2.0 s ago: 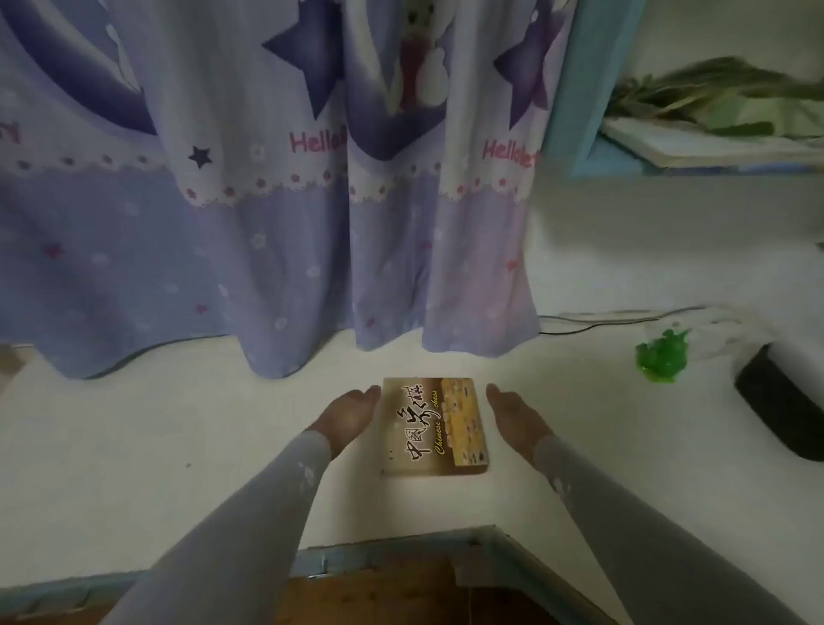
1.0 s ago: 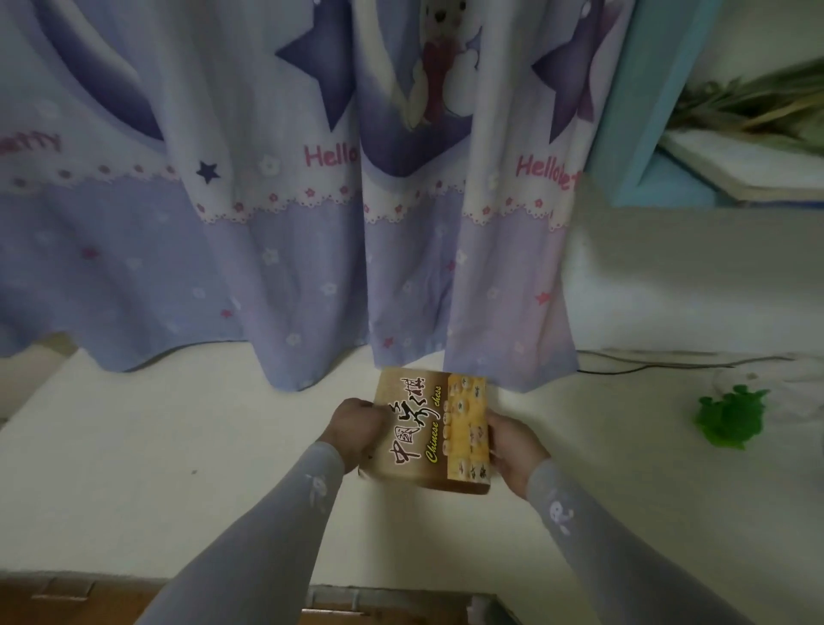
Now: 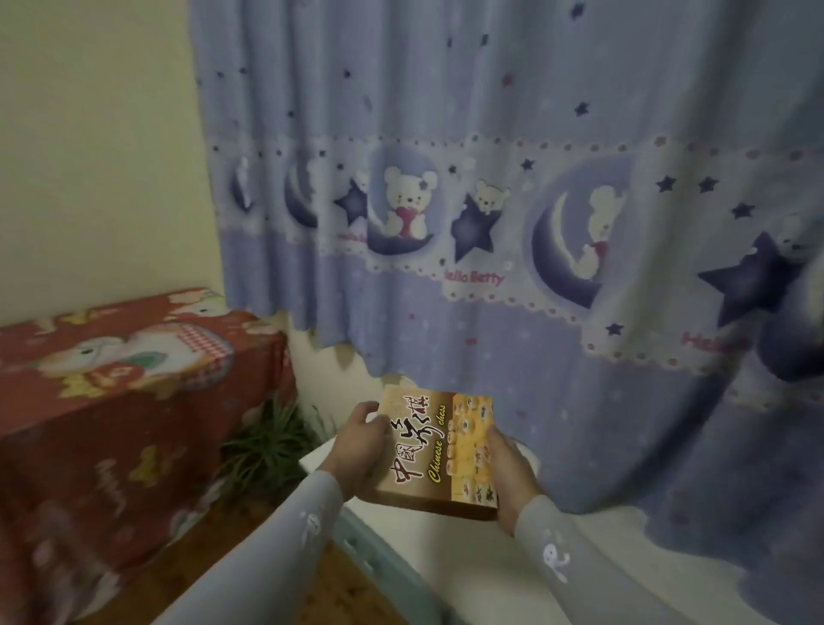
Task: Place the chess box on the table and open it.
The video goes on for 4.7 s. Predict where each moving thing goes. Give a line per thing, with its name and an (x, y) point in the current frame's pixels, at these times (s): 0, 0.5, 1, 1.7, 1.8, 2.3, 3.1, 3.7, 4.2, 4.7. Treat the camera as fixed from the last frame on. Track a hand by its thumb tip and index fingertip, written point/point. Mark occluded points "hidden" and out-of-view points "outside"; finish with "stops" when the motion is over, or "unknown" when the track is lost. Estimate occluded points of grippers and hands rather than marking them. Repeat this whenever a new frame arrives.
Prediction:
brown and yellow Chinese chess box lid: (434, 451) (102, 411) outside outside outside outside outside (40, 272) (57, 314) (21, 329)
left hand: (380, 416)/(385, 406) (22, 401)/(37, 393) outside outside outside outside outside (34, 258)/(43, 258) (57, 301)/(55, 301) (25, 315)/(24, 317)
right hand: (491, 428)/(475, 428) (159, 373)/(162, 369) outside outside outside outside outside (60, 270)/(71, 267) (75, 314)/(85, 311) (38, 331)/(39, 328)

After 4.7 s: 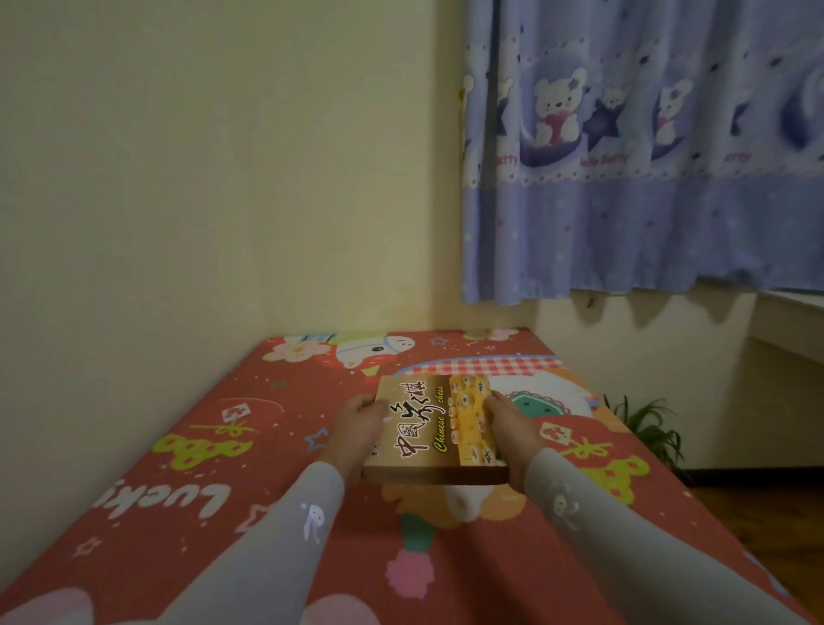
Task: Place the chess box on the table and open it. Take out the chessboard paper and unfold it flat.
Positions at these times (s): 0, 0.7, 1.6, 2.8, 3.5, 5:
brown and yellow Chinese chess box lid: (434, 427) (428, 401) (424, 371) (358, 358) (314, 379) (318, 384)
translucent chessboard sheet with red grid: hidden hidden hidden (422, 376) (422, 376) (434, 396)
left hand: (386, 402)/(394, 404) (393, 401)/(398, 402) (399, 382)/(396, 390) (336, 379)/(332, 385) (312, 384)/(307, 382) (420, 396)/(418, 389)
right hand: (491, 404)/(470, 404) (472, 406)/(463, 398) (459, 384)/(455, 389) (388, 366)/(386, 378) (370, 371)/(368, 370) (431, 396)/(439, 382)

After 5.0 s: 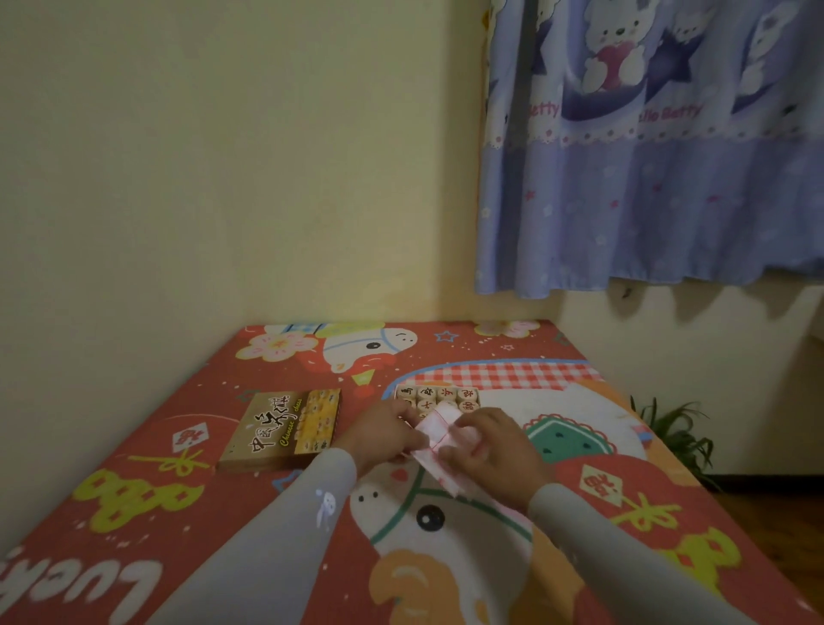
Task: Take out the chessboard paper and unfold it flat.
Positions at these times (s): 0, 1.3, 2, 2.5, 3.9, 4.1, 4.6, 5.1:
translucent chessboard sheet with red grid: (445, 445) (447, 460) (443, 487) (434, 492) (422, 462) (411, 480) (433, 501) (413, 506)
left hand: (426, 442)/(424, 431) (374, 422)/(380, 424) (303, 474)/(300, 488) (312, 474)/(289, 495) (374, 394)/(363, 418) (391, 416)/(380, 422) (375, 445)/(365, 460) (356, 425)/(352, 466)
right hand: (442, 447)/(452, 421) (508, 459)/(493, 458) (616, 460)/(589, 447) (502, 495)/(505, 498) (494, 455)/(503, 449) (498, 442)/(511, 466) (499, 445)/(534, 475) (514, 466)/(525, 472)

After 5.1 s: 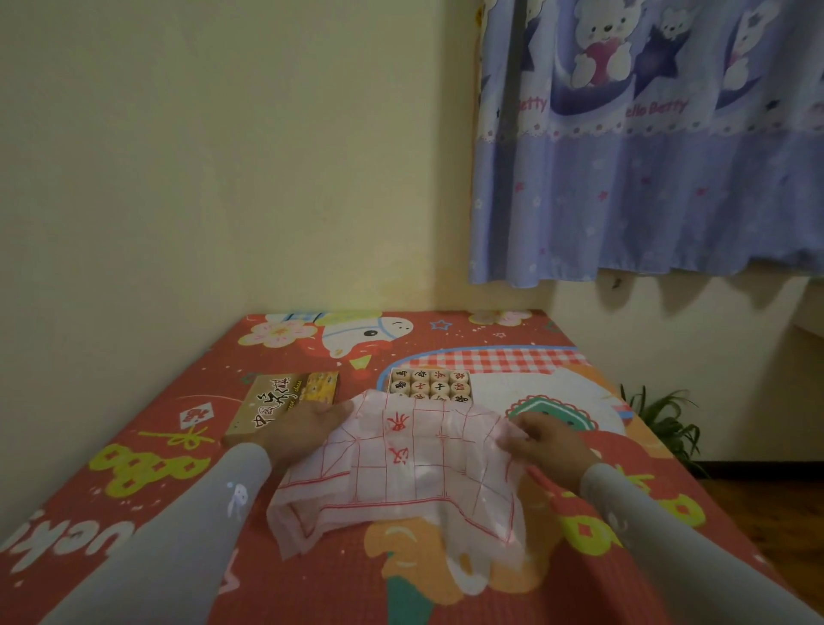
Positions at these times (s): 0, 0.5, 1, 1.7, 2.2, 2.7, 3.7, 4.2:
translucent chessboard sheet with red grid: (403, 469) (408, 462) (416, 485) (418, 503) (458, 537) (465, 541) (441, 559) (443, 552)
left hand: (352, 397)/(348, 435) (351, 404)/(341, 432) (349, 474)/(349, 465) (337, 470)/(339, 434) (454, 567)/(452, 528) (426, 589)/(415, 559) (382, 498)/(355, 493) (397, 504)/(362, 458)
right hand: (497, 435)/(506, 439) (517, 408)/(516, 439) (501, 446)/(506, 412) (508, 563)/(488, 487) (480, 508)/(472, 486) (484, 506)/(504, 479) (481, 504)/(491, 496) (501, 517)/(519, 472)

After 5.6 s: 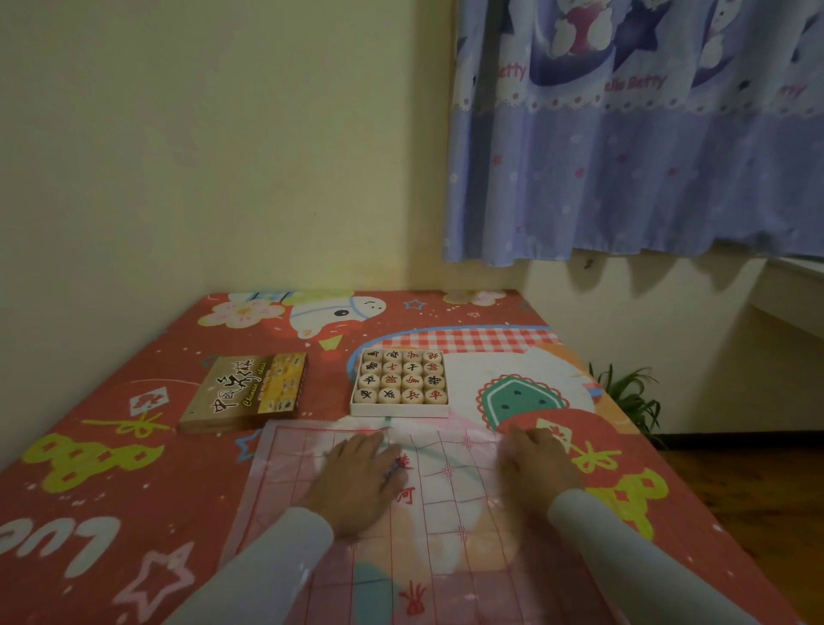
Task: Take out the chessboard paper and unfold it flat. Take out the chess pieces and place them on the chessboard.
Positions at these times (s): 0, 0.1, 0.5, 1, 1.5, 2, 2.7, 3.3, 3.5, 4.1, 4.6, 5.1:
brown and yellow Chinese chess box lid: (246, 390) (246, 390) (246, 390) (246, 390) (246, 390) (246, 390) (246, 390) (246, 390) (246, 390) (246, 370) stops
white chess box tray with pieces: (400, 381) (400, 381) (400, 381) (400, 381) (400, 381) (400, 381) (403, 371) (406, 346) stops
translucent chessboard sheet with red grid: (412, 526) (411, 527) (410, 524) (400, 527) (410, 526) (422, 522) (434, 515) (442, 483) (442, 489) (432, 479) stops
left hand: (403, 468)/(402, 443) (401, 468)/(402, 438) (401, 471)/(402, 438) (392, 473)/(392, 436) (403, 471)/(397, 436) (352, 463)/(344, 429) (391, 423)/(374, 386) (398, 391)/(383, 359) (372, 375)/(364, 351) (308, 372)/(293, 352) (352, 446)/(340, 414) (362, 378)/(358, 377)
right hand: (508, 447)/(506, 442) (510, 445)/(507, 454) (513, 420)/(505, 411) (548, 412)/(545, 447) (460, 482)/(470, 440) (474, 470)/(478, 425) (423, 435)/(435, 399) (424, 400)/(437, 370) (433, 383)/(441, 364) (456, 426)/(465, 397) (480, 453)/(486, 419) (457, 386)/(460, 376)

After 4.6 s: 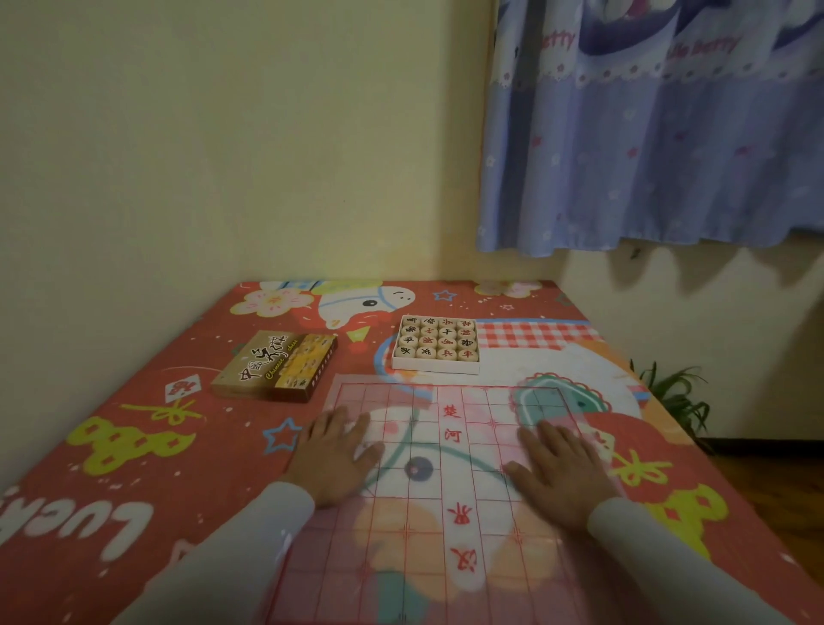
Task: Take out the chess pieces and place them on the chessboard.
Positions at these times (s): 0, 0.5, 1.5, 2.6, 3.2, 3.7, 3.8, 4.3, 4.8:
handful of round wooden chess pieces: hidden hidden (423, 338) (429, 330) (433, 331) (417, 321) (408, 321) (418, 370) (436, 418)
handful of round wooden chess pieces: hidden hidden (463, 332) (449, 331) (445, 327) (446, 318) (442, 317) (424, 363) (436, 404)
left hand: (379, 444)/(367, 409) (389, 373)/(385, 372) (411, 348)/(410, 339) (432, 347)/(425, 331) (430, 333)/(427, 314) (424, 317)/(413, 305) (411, 306)/(398, 318) (431, 353)/(452, 357) (440, 392)/(445, 391)
right hand: (513, 460)/(520, 422) (489, 385)/(493, 374) (463, 333)/(465, 333) (452, 330)/(455, 323) (433, 346)/(448, 327) (438, 330)/(452, 311) (434, 332)/(448, 310) (421, 384)/(423, 358) (423, 397)/(421, 388)

